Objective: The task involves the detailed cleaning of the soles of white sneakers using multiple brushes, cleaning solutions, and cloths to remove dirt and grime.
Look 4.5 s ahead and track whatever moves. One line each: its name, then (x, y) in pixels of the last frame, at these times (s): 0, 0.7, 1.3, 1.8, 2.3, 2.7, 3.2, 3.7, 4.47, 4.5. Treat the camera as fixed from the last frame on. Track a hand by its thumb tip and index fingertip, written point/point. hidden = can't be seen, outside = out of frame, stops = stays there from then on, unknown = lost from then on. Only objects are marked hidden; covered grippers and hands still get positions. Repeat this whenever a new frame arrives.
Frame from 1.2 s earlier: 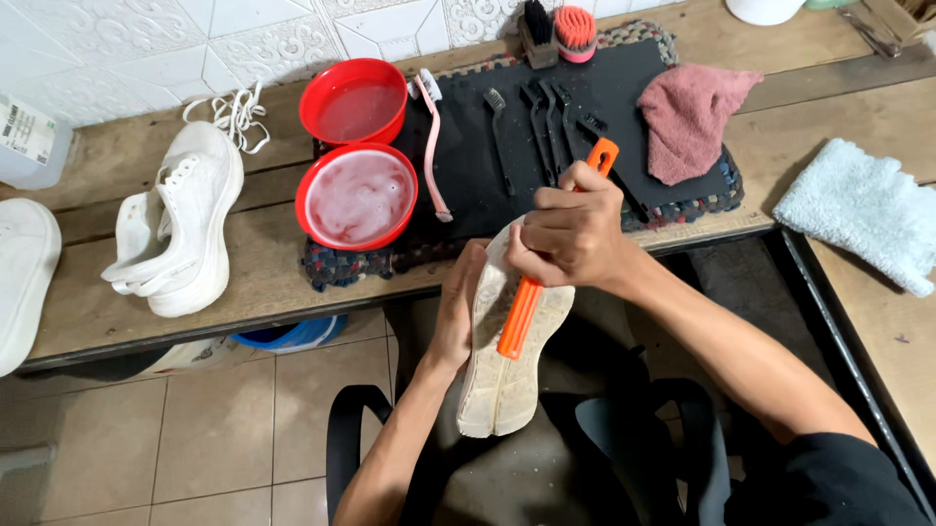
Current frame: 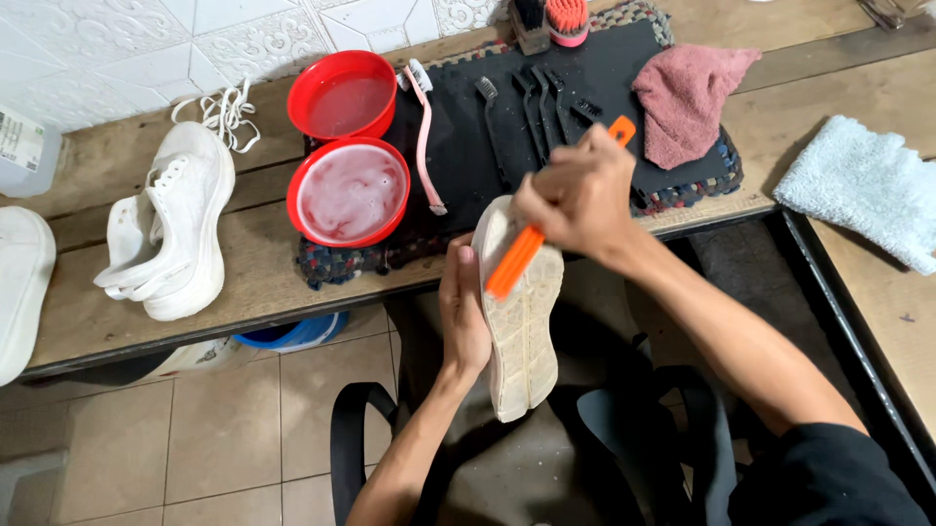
white sneaker with dirty sole: (519, 310) (506, 339) (502, 345) (505, 341) (510, 341) (515, 338) (512, 331) stops
orange long-handled brush: (557, 209) (572, 211) (568, 233) (540, 262) (550, 246) (563, 220) (545, 259) (550, 250) (563, 224) (553, 252)
left hand: (463, 250)/(498, 240) (483, 257)/(500, 272) (497, 260)/(523, 258) (501, 262)/(529, 273) (497, 255)/(528, 275) (495, 257)/(523, 277) (490, 255)/(515, 266) (483, 254)/(514, 263) (472, 256)/(500, 266) (472, 255)/(500, 265)
right hand: (530, 171)/(570, 212) (530, 180)/(577, 222) (530, 188)/(578, 219) (496, 229)/(545, 252) (500, 225)/(546, 255) (531, 185)/(572, 226) (517, 197)/(557, 243) (522, 198)/(559, 237) (535, 186)/(572, 226) (526, 197)/(565, 236)

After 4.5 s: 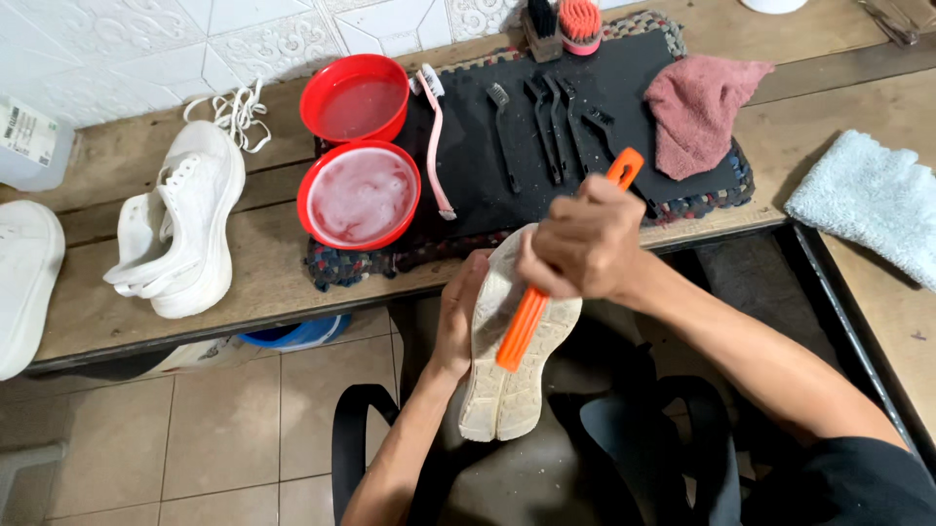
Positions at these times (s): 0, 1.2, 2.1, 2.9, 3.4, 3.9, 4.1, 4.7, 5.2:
white sneaker with dirty sole: (516, 333) (488, 360) (493, 360) (524, 313) (527, 320) (527, 328) (530, 331) (527, 326) (528, 338)
orange long-handled brush: (565, 259) (588, 204) (538, 243) (548, 250) (563, 247) (667, 88) (653, 122) (644, 135) (644, 135)
pink cloth: (699, 111) (699, 111) (699, 111) (699, 111) (699, 111) (699, 111) (699, 111) (735, 65) (543, 241)
left hand: (483, 258)/(510, 270) (509, 279)/(531, 282) (519, 278)/(547, 285) (475, 257)/(506, 245) (482, 260)/(512, 256) (475, 264)/(508, 265) (485, 266)/(514, 273) (480, 257)/(513, 259) (500, 267)/(522, 247)
right hand: (539, 203)/(576, 243) (541, 208)/(588, 228) (488, 236)/(538, 251) (522, 190)/(564, 229) (533, 193)/(570, 237) (671, 105)/(665, 78) (656, 135)/(657, 106) (765, 60)/(771, 63) (528, 255)/(538, 229)

